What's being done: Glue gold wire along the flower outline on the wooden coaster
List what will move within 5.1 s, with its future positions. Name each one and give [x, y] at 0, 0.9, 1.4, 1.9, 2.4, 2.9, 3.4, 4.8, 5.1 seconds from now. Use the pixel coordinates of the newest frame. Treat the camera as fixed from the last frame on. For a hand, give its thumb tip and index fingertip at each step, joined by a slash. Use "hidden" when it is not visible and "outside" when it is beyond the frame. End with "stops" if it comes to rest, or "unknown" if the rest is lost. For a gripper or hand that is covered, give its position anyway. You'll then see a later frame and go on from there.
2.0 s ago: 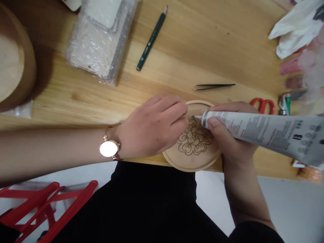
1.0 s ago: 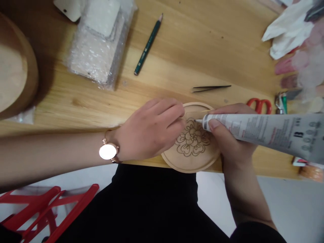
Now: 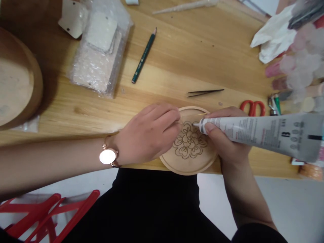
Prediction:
B-7000 glue tube: [258, 132] [258, 133] [304, 138] [240, 107] [241, 100] stops
right hand: [204, 123]/[206, 120] [205, 122]/[208, 119] [267, 134]/[264, 97] [252, 99]/[237, 87] [188, 117]/[184, 118] [185, 115]/[186, 123] [186, 116]/[187, 122] [193, 120]/[192, 122] [196, 126]/[192, 123]

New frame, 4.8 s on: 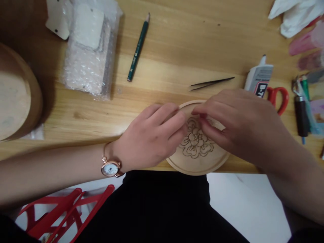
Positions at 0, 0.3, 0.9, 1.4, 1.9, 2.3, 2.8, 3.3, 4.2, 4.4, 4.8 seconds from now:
right hand: [198, 117]/[197, 118] [202, 123]/[198, 120] [202, 127]/[196, 124] [203, 124]/[193, 121] [201, 126]/[196, 125] [201, 125]/[197, 127] [200, 126]/[195, 126] [199, 128]/[195, 123] [202, 130]/[198, 123] stops

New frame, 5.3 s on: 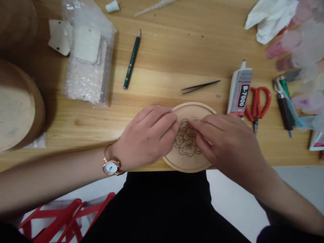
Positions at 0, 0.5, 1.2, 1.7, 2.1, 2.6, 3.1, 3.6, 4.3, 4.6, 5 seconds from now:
left hand: [175, 134]/[180, 123] [177, 134]/[180, 123] [180, 137]/[179, 118] [185, 150]/[182, 121] stops

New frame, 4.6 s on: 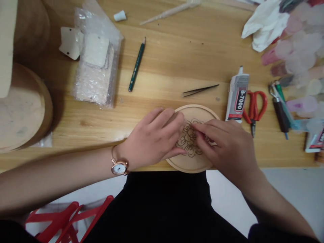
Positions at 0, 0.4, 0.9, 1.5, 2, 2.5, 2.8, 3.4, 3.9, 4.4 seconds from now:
black tweezers: [201, 90] [201, 90] [201, 90] [201, 90] [201, 90] [201, 90] [201, 90] [201, 90] [201, 90] [223, 80]
left hand: [188, 151]/[182, 122] [187, 151]/[183, 123] [190, 153]/[185, 120] [187, 152]/[188, 122] [191, 137]/[194, 105] [188, 121]/[192, 119] [187, 125]/[190, 122] [190, 126]/[185, 123] [189, 125]/[185, 125] [187, 125]/[189, 122]
right hand: [198, 131]/[191, 126] [197, 130]/[192, 126] [197, 131]/[192, 128] [196, 130]/[192, 129] [194, 132]/[192, 131] [194, 130]/[192, 134] [196, 131]/[192, 132] [199, 131]/[193, 129] [204, 99]/[207, 84] [224, 74]/[231, 46]

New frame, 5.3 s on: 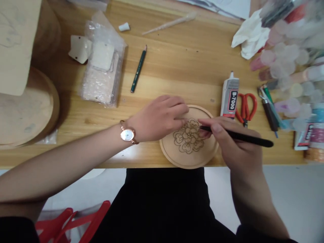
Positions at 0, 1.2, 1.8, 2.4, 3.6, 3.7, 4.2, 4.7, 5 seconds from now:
black tweezers: [235, 136] [216, 126] [215, 127] [210, 127] [247, 149] [238, 148] [207, 141] [206, 141] [205, 142]
right hand: [211, 126]/[203, 119] [195, 125]/[192, 121] [194, 126]/[191, 122] [193, 129]/[186, 130] [222, 138]/[223, 125] [215, 137]/[220, 124] [195, 131]/[196, 123] stops

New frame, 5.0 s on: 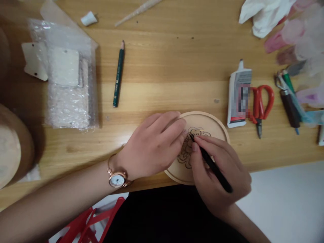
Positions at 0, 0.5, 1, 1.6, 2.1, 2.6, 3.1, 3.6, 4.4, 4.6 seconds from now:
black tweezers: [211, 163] [210, 165] [213, 163] [221, 158] [217, 163] [219, 164] [246, 176] [235, 175] stops
thin gold wire: [205, 126] [202, 126] [200, 126] [195, 125] [190, 125] [188, 127] [189, 130] stops
left hand: [186, 136]/[185, 132] [187, 136]/[184, 133] [183, 135]/[184, 133] [181, 136]/[181, 135] [180, 135]/[180, 134] [183, 137]/[178, 133] [184, 140]/[180, 134] [179, 137]/[184, 135] stops
right hand: [196, 148]/[196, 140] [196, 149]/[193, 141] [198, 151]/[194, 143] [200, 148]/[194, 140] [201, 151]/[191, 143] [205, 152]/[198, 148] [221, 158]/[222, 153] [218, 158]/[219, 150] [218, 157]/[218, 151] [220, 160]/[220, 151]

